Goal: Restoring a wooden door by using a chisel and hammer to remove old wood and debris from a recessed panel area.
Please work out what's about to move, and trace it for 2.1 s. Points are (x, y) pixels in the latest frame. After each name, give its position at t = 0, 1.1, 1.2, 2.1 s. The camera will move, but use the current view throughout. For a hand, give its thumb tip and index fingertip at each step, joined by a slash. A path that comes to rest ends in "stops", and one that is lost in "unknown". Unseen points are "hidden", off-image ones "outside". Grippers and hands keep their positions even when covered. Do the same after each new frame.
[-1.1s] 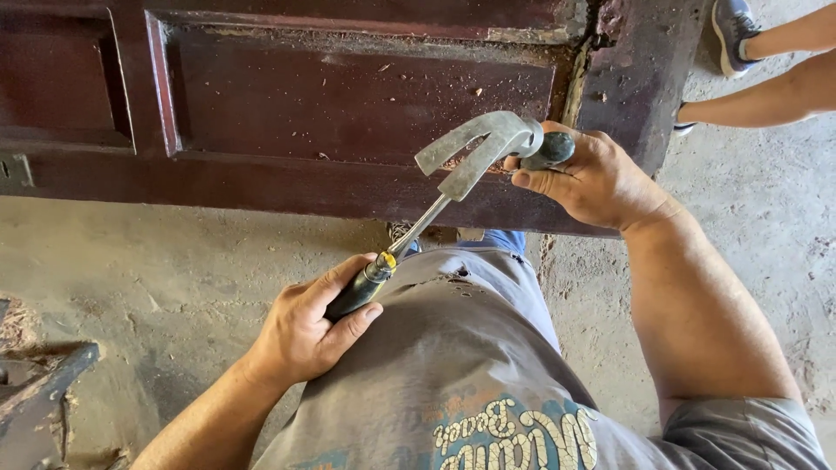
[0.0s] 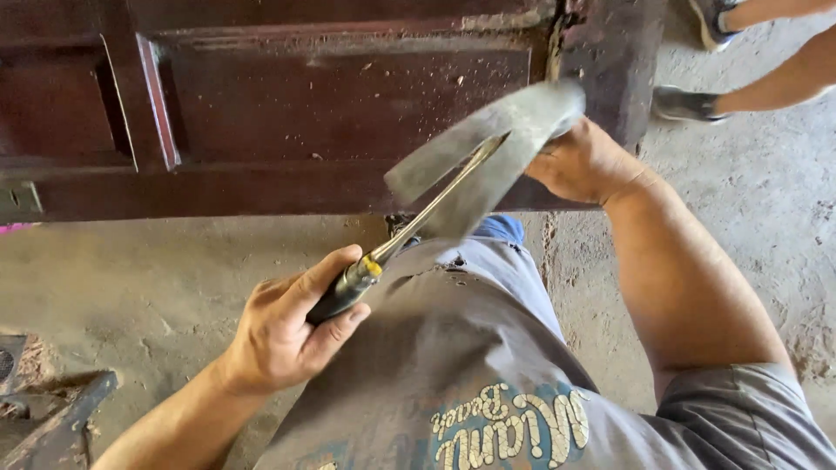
steel claw hammer with black and yellow grip: (425, 218) (390, 208) (382, 207) (186, 145)
black-handled chisel: hidden (547, 119) (549, 113) (453, 235)
left hand: (359, 314)/(348, 255) (352, 303)/(340, 252) (352, 300)/(336, 250) (172, 212)/(133, 186)
right hand: (521, 151)/(497, 167) (517, 141)/(514, 134) (519, 131)/(515, 124) (449, 248)/(436, 217)

